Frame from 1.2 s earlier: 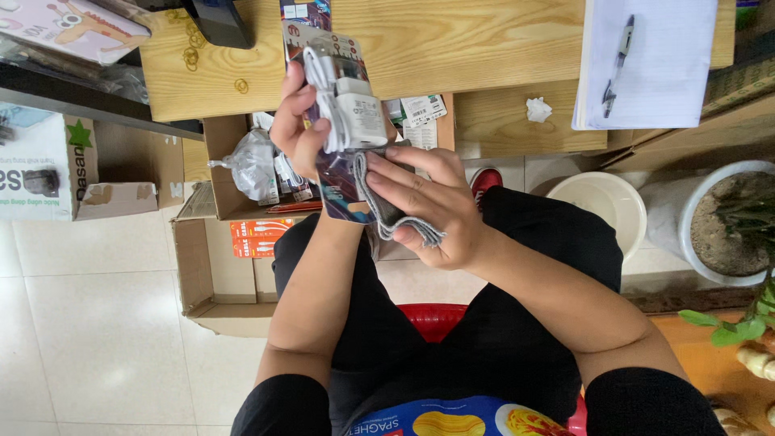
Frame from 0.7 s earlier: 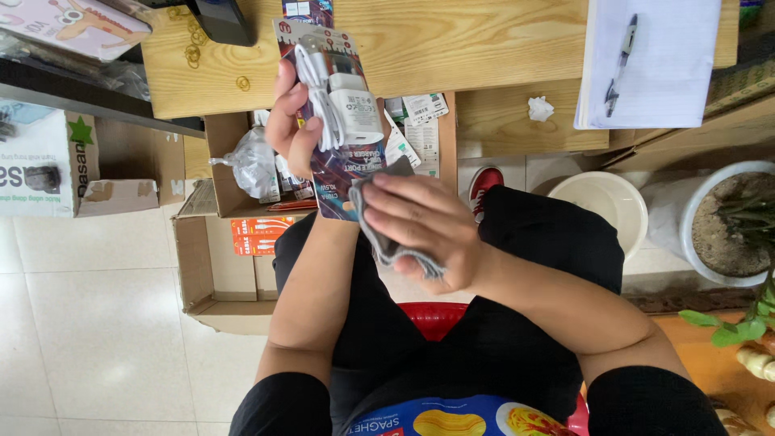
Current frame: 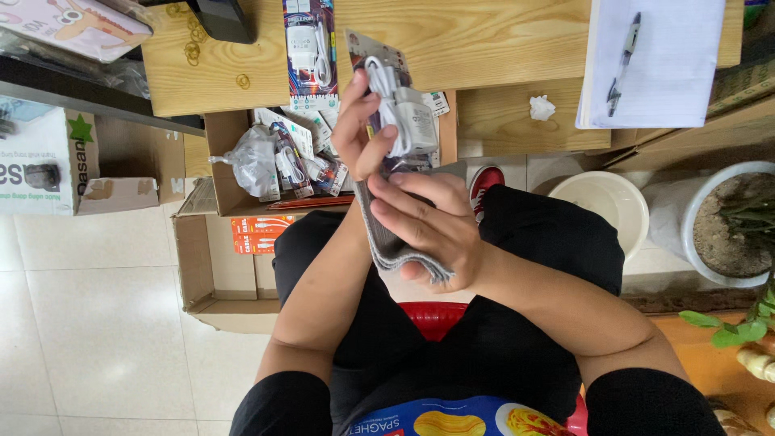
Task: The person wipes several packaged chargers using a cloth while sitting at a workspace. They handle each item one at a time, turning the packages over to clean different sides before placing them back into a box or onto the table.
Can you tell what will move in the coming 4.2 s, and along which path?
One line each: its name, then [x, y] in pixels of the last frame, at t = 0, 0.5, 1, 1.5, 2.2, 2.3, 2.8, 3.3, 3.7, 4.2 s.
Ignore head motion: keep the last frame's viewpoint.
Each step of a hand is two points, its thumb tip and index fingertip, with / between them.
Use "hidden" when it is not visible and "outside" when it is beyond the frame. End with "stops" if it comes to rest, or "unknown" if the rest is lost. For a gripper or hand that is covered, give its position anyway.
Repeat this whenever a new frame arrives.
packaged white charger with cable: [395, 124] [404, 126] [328, 121] [368, 115] [376, 100] [380, 94] [447, 123] [393, 101] [400, 114] [432, 134]
folded gray cloth: [387, 242] [410, 219] [365, 222] [465, 158] [433, 155] [443, 149] [502, 104] [468, 126] [513, 91] [466, 104]
left hand: [395, 144]/[390, 136] [395, 144]/[398, 130] [378, 109]/[289, 108] [388, 101]/[349, 91] [411, 116]/[340, 49] [416, 123]/[342, 49] [448, 166]/[428, 79] [421, 129]/[360, 63] [392, 101]/[424, 110] [434, 139]/[457, 116]
right hand: [413, 278]/[375, 213] [391, 290]/[358, 230] [375, 245]/[356, 204] [503, 181]/[489, 138] [444, 171]/[421, 134] [457, 156]/[431, 122] [536, 80]/[480, 61] [514, 93]/[503, 68] [564, 81]/[537, 59] [476, 115]/[448, 78]

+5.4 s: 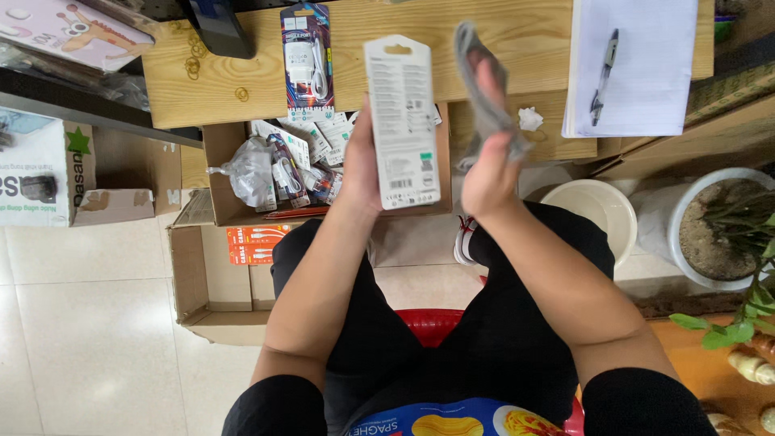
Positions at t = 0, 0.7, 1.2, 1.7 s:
packaged white charger with cable: [403, 122] [435, 182] [371, 108] [411, 111]
folded gray cloth: [484, 103] [443, 109] [460, 118] [398, 155]
left hand: [376, 103]/[419, 102] [435, 142]/[450, 148] [333, 91]/[377, 81] [381, 105]/[416, 120]
right hand: [496, 142]/[483, 79] [440, 144]/[446, 77] [488, 125]/[449, 86] [380, 211]/[374, 140]

